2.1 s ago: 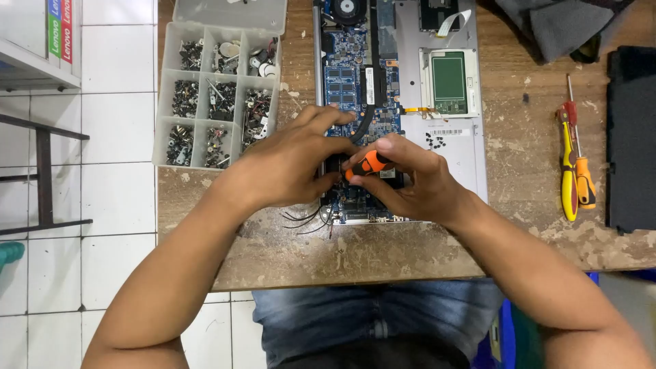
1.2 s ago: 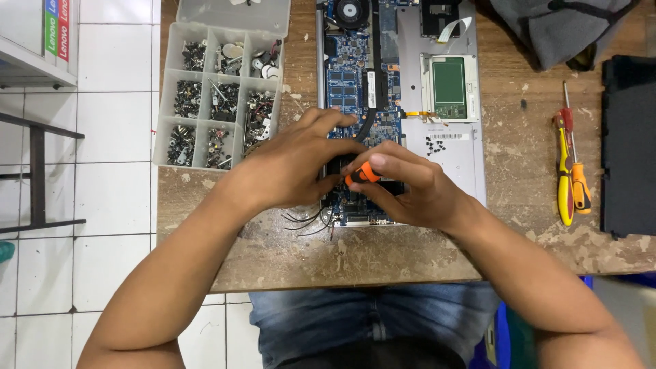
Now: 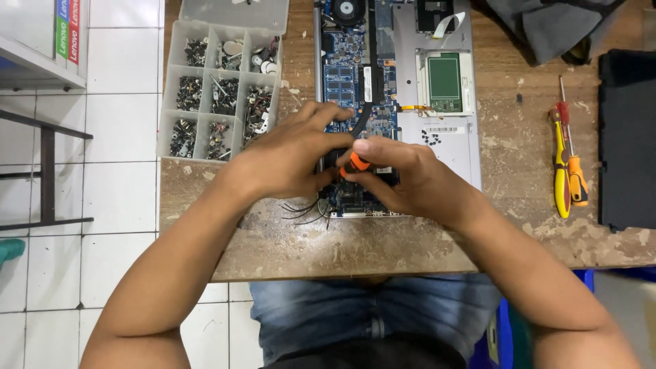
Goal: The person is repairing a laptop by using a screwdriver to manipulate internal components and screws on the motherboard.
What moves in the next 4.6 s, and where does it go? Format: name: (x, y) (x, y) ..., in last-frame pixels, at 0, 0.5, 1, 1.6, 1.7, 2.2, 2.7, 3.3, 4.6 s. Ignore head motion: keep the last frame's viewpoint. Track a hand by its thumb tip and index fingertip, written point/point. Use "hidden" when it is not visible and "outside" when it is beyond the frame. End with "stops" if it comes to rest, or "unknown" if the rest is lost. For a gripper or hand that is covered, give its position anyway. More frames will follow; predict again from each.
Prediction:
orange and black screwdriver: (356, 163) (386, 143) (401, 118) (397, 119) (397, 119) (397, 119) (388, 124) (392, 121) (403, 108)
left hand: (322, 179)/(341, 166) (331, 177)/(353, 150) (342, 174)/(357, 137) (343, 177)/(347, 155) (342, 176)/(346, 158) (345, 178)/(354, 150) (343, 179)/(355, 147) (344, 177)/(357, 149) (347, 180)/(352, 155)
right hand: (345, 179)/(351, 143) (362, 166)/(400, 114) (379, 138)/(415, 84) (376, 135)/(407, 87) (377, 135)/(408, 87) (376, 142)/(408, 96) (373, 145)/(394, 102) (371, 141)/(407, 102) (379, 131)/(418, 73)

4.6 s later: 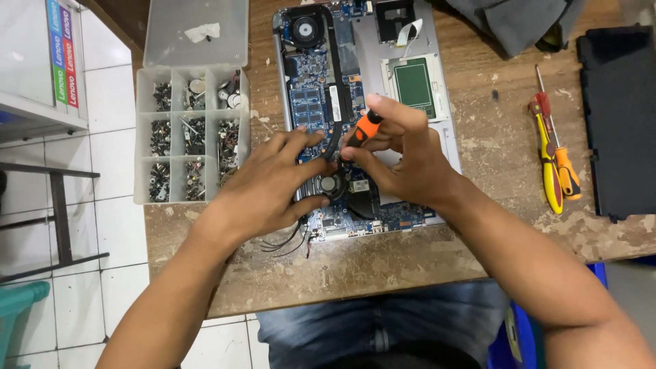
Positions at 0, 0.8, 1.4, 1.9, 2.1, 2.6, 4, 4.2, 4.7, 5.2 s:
orange and black screwdriver: (364, 129) (423, 100) (416, 100) (421, 102) (412, 106) (393, 117) (385, 141) (383, 143) (385, 136) (391, 144)
left hand: (322, 204)/(325, 178) (332, 196)/(336, 170) (355, 200)/(353, 174) (363, 201)/(354, 180) (364, 202)/(355, 176) (356, 192)/(351, 186) (344, 185)/(338, 185) (345, 180)/(339, 180) (353, 193)/(350, 162) (361, 252)/(362, 163)
right hand: (346, 153)/(371, 94) (400, 110)/(423, 68) (397, 116)/(410, 77) (394, 110)/(421, 65) (387, 115)/(422, 68) (374, 118)/(404, 79) (359, 158)/(399, 103) (357, 159)/(392, 112) (365, 153)/(397, 102) (367, 163)/(401, 108)

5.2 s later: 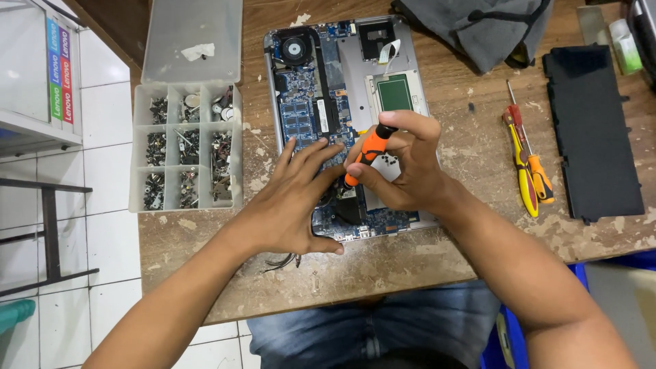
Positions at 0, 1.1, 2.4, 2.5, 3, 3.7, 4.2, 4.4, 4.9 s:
orange and black screwdriver: (371, 151) (348, 165) (329, 162) (329, 162) (325, 167) (312, 172) (314, 171) (306, 170) (305, 167)
opened silver laptop with blue motherboard: (350, 125) (348, 99) (348, 100) (348, 100) (347, 101) (328, 102) (330, 102) stops
left hand: (348, 256)/(347, 171) (291, 205)/(290, 197) (299, 199)/(290, 195) (301, 200)/(290, 196) (299, 198)/(290, 196) (323, 186)/(304, 154) (322, 195)/(298, 137) (326, 182)/(305, 138) (304, 175)/(306, 134)
right hand: (351, 170)/(378, 117) (333, 182)/(355, 131) (321, 180)/(343, 135) (319, 179)/(340, 137) (318, 186)/(327, 144) (323, 186)/(312, 162) (313, 185)/(313, 158) (315, 185)/(299, 166) (307, 186)/(299, 156)

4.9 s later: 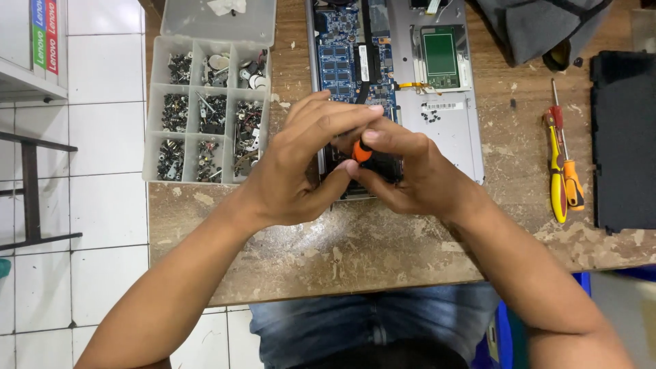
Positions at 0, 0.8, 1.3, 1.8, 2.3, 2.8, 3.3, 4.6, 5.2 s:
orange and black screwdriver: (362, 152) (359, 151) (358, 155) (361, 158) (399, 136) (397, 135) (384, 137) (420, 123) (423, 117)
left hand: (355, 160)/(371, 115) (330, 170)/(345, 141) (324, 193)/(327, 186) (324, 188)/(326, 184) (330, 182)/(330, 181) (331, 182)/(332, 181) (332, 176)/(332, 172) (358, 174)/(364, 126) (344, 170)/(365, 128)
right hand: (352, 171)/(368, 139) (345, 176)/(376, 139) (349, 170)/(368, 141) (351, 175)/(371, 147) (376, 155)/(424, 111) (371, 154)/(419, 113) (362, 152)/(404, 108) (391, 137)/(446, 104) (395, 130)/(449, 88)

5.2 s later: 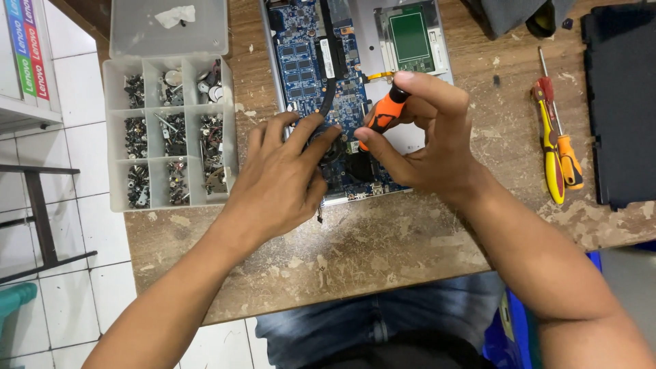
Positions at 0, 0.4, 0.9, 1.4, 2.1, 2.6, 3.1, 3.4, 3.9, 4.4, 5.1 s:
orange and black screwdriver: (384, 115) (391, 111) (395, 100) (399, 90) (413, 89) (385, 123) (383, 125) (381, 129) (367, 140) (333, 148) (325, 143)
opened silver laptop with blue motherboard: (360, 75) (352, 92) (348, 116) stops
left hand: (317, 176)/(334, 128) (320, 178)/(332, 150) (321, 188)/(318, 189) (325, 180)/(330, 174) (352, 183)/(341, 156) (347, 184)/(339, 176) (345, 184)/(340, 175) (345, 183)/(340, 174) (332, 187)/(333, 159) (290, 174)/(289, 178) (296, 175)/(297, 170)
right hand: (361, 130)/(403, 82) (365, 129)/(409, 78) (372, 128)/(394, 64) (380, 114)/(392, 55) (383, 114)/(437, 40) (362, 153)/(409, 87) (358, 156)/(405, 90) (358, 158)/(403, 93) (352, 166)/(383, 119) (324, 168)/(342, 130) (320, 160)/(329, 121)

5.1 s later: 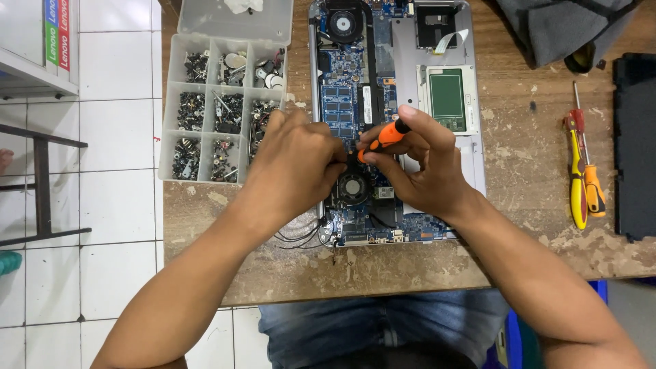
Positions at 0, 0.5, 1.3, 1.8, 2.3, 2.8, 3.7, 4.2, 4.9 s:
orange and black screwdriver: (385, 137) (384, 138) (371, 151) (373, 148) (369, 147) (360, 160) (370, 145) (369, 147) (366, 153)
right hand: (370, 155)/(402, 116) (367, 156)/(399, 109) (363, 165)/(380, 136) (360, 161)/(379, 130) (364, 163)/(369, 124) (355, 169)/(354, 144) (360, 160)/(365, 116) (355, 163)/(364, 127) (351, 171)/(355, 136)

